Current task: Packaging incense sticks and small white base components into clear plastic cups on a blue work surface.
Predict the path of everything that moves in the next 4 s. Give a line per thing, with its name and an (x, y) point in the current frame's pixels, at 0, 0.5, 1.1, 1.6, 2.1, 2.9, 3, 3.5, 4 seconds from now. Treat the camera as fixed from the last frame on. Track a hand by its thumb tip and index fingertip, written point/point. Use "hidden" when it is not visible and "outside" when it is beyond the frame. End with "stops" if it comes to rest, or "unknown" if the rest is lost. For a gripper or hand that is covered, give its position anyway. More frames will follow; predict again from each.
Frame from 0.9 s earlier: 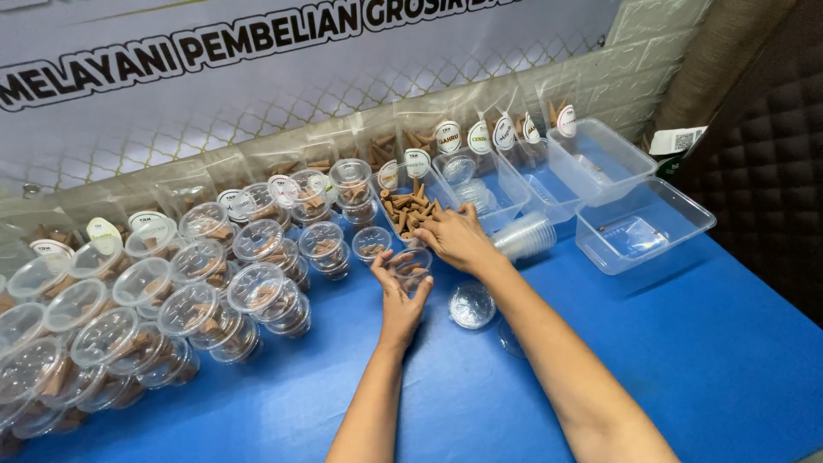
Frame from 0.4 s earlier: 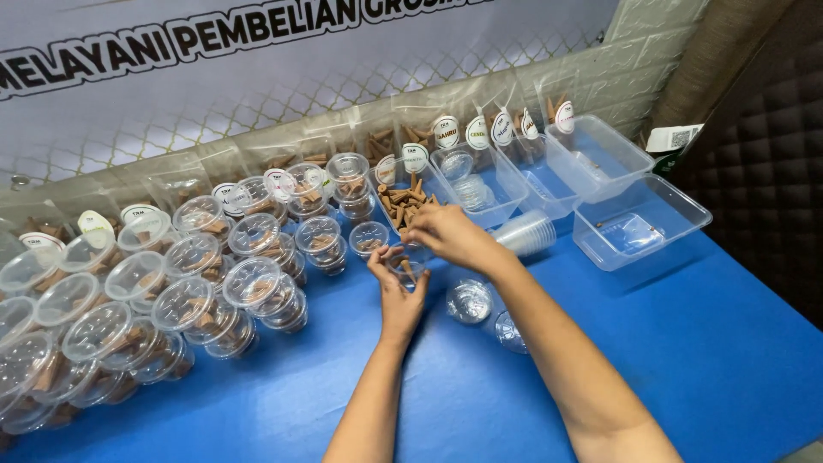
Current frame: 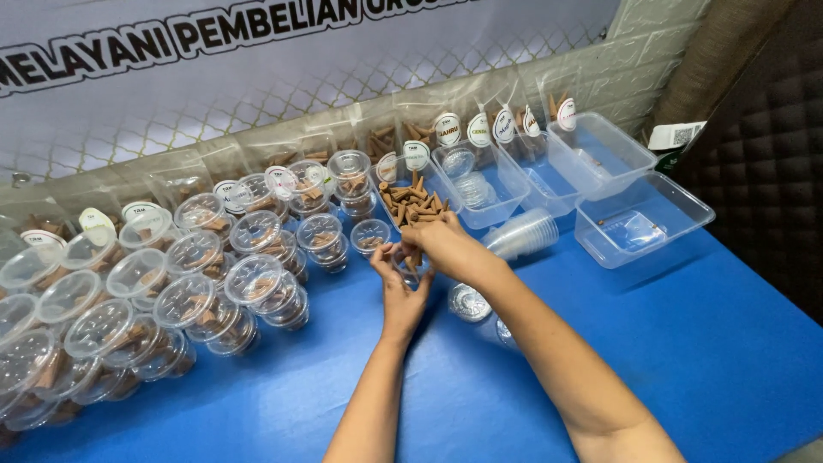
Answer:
brown incense cone: hidden hidden hidden hidden (412, 230) (408, 261) (408, 263) (414, 269) (414, 269)
right hand: (422, 257)/(410, 258) (406, 237)/(401, 246) (401, 229)/(417, 240) (401, 229)/(415, 242) (418, 233)/(416, 230) (417, 265)/(414, 266) (414, 265)/(411, 264) (411, 220)/(428, 228) (409, 221)/(421, 239)

